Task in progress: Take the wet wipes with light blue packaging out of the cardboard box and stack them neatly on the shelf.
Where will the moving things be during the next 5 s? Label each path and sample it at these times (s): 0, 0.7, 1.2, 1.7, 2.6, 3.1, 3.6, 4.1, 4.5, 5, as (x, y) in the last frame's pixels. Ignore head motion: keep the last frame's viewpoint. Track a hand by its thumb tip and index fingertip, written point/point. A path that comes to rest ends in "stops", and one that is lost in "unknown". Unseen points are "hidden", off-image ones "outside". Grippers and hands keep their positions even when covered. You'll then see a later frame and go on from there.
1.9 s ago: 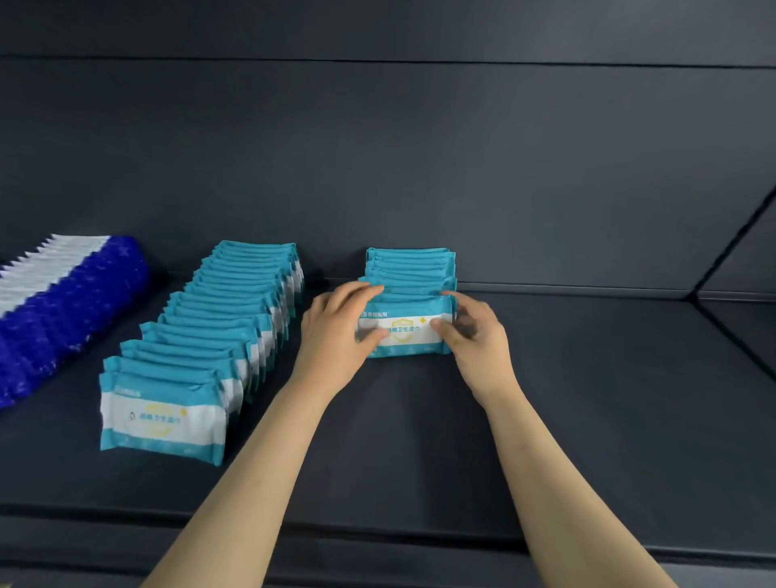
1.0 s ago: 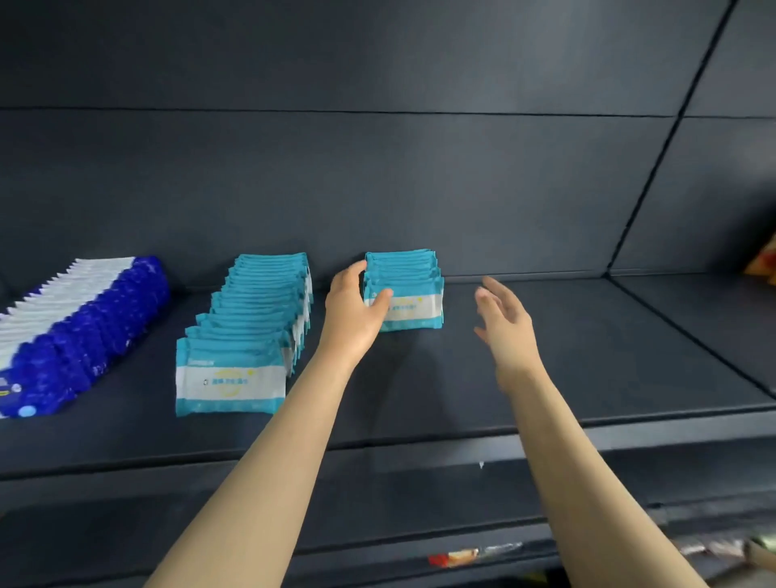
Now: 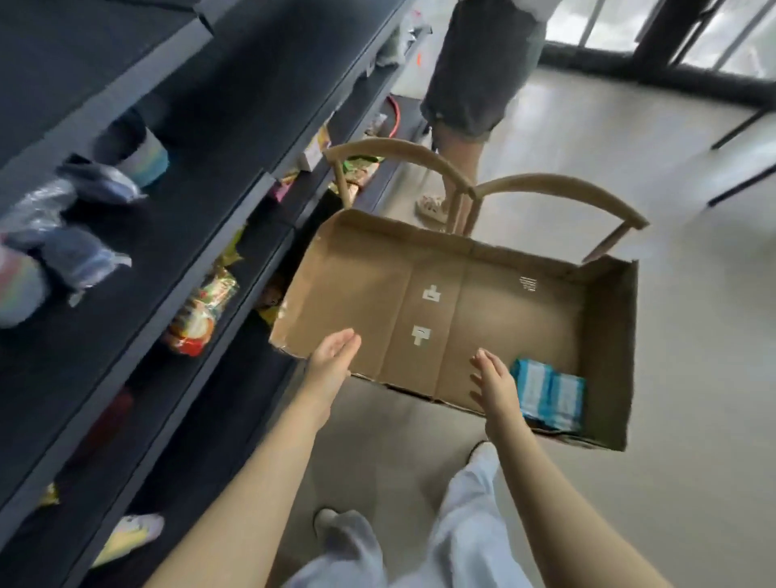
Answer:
light blue wet wipes pack: (532, 388) (532, 388) (526, 384) (524, 387) (368, 293) outside outside outside outside outside
light blue wet wipes pack: (565, 401) (565, 401) (555, 392) (559, 387) (447, 245) (11, 221) outside outside hidden hidden
left hand: (357, 338)/(357, 331) (503, 367)/(493, 369) (515, 383)/(512, 379) (514, 385)/(508, 382) (349, 296)/(344, 289) outside outside outside outside outside
right hand: (477, 350)/(474, 348) (570, 376)/(573, 389) (549, 391)/(566, 396) (559, 386)/(568, 382) (458, 236)/(456, 230) (46, 215)/(56, 197) outside outside outside outside

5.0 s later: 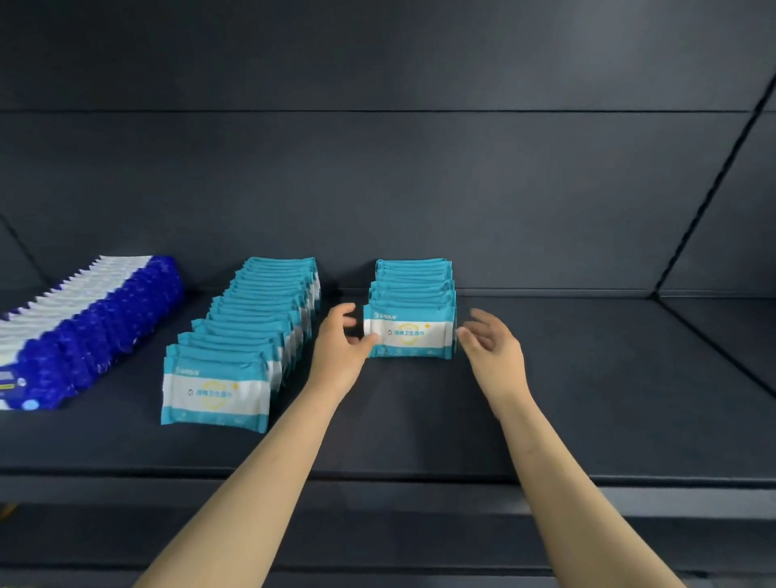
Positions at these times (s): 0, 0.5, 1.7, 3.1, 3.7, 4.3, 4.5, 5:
light blue wet wipes pack: hidden hidden hidden outside hidden outside outside (351, 409)
light blue wet wipes pack: hidden hidden hidden hidden hidden outside outside (484, 384)
left hand: (376, 333)/(354, 303) (339, 400)/(331, 363) outside outside unknown
right hand: (462, 330)/(471, 310) (536, 439)/(535, 418) unknown

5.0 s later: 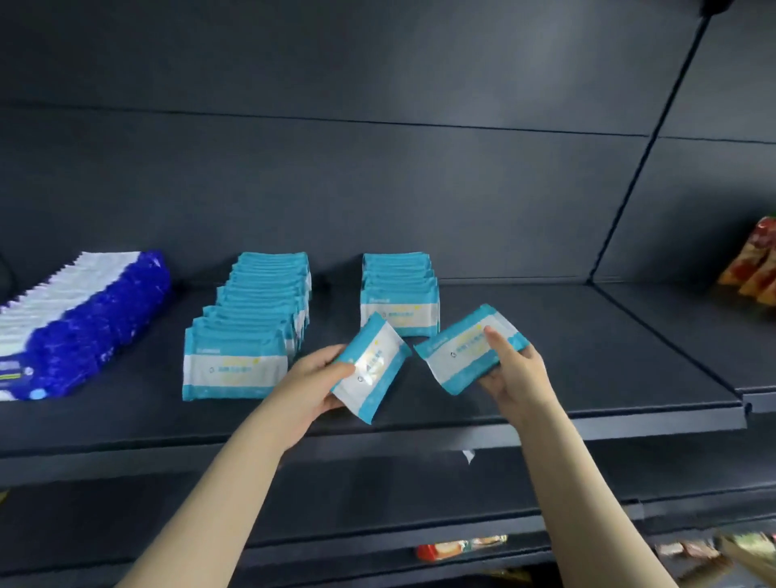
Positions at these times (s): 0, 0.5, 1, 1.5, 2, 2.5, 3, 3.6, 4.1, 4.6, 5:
light blue wet wipes pack: (372, 366) (409, 309) (399, 291) hidden hidden hidden hidden hidden hidden hidden hidden
light blue wet wipes pack: (470, 348) (466, 335) (417, 331) (405, 322) (405, 323) (405, 330) stops
left hand: (353, 365)/(361, 348) (375, 311)/(380, 299) (360, 300)/(365, 293) (373, 326)/(367, 289) (375, 327)/(357, 296) (368, 332)/(346, 303) (442, 481)/(439, 435) outside outside outside outside
right hand: (485, 329)/(485, 329) (480, 327)/(481, 321) (431, 334)/(444, 326) (418, 325)/(434, 312) (423, 331)/(441, 322) (490, 326)/(499, 320) (655, 586)/(648, 556) outside unknown

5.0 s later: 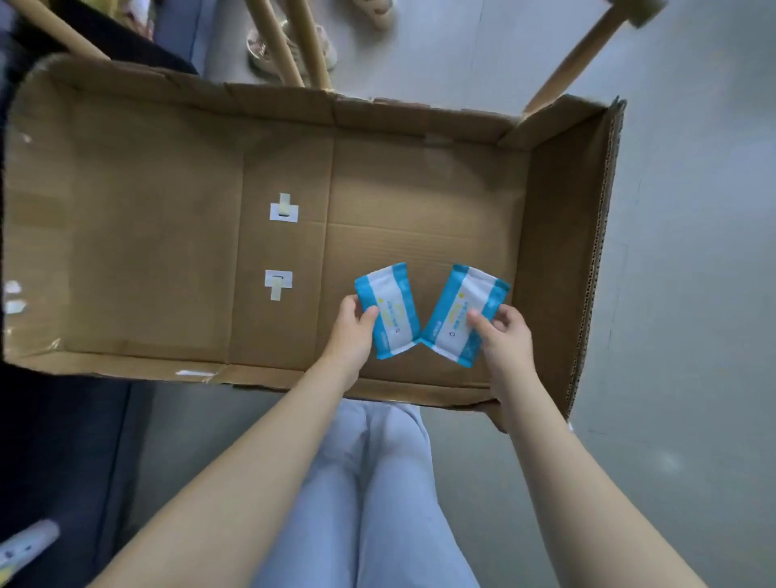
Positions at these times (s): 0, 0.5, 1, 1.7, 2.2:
light blue wet wipes pack: (388, 310) outside hidden hidden hidden
light blue wet wipes pack: (464, 315) (34, 260) hidden hidden hidden
left hand: (372, 307)/(371, 300) outside unknown
right hand: (471, 314)/(482, 308) (22, 260)/(51, 229) unknown

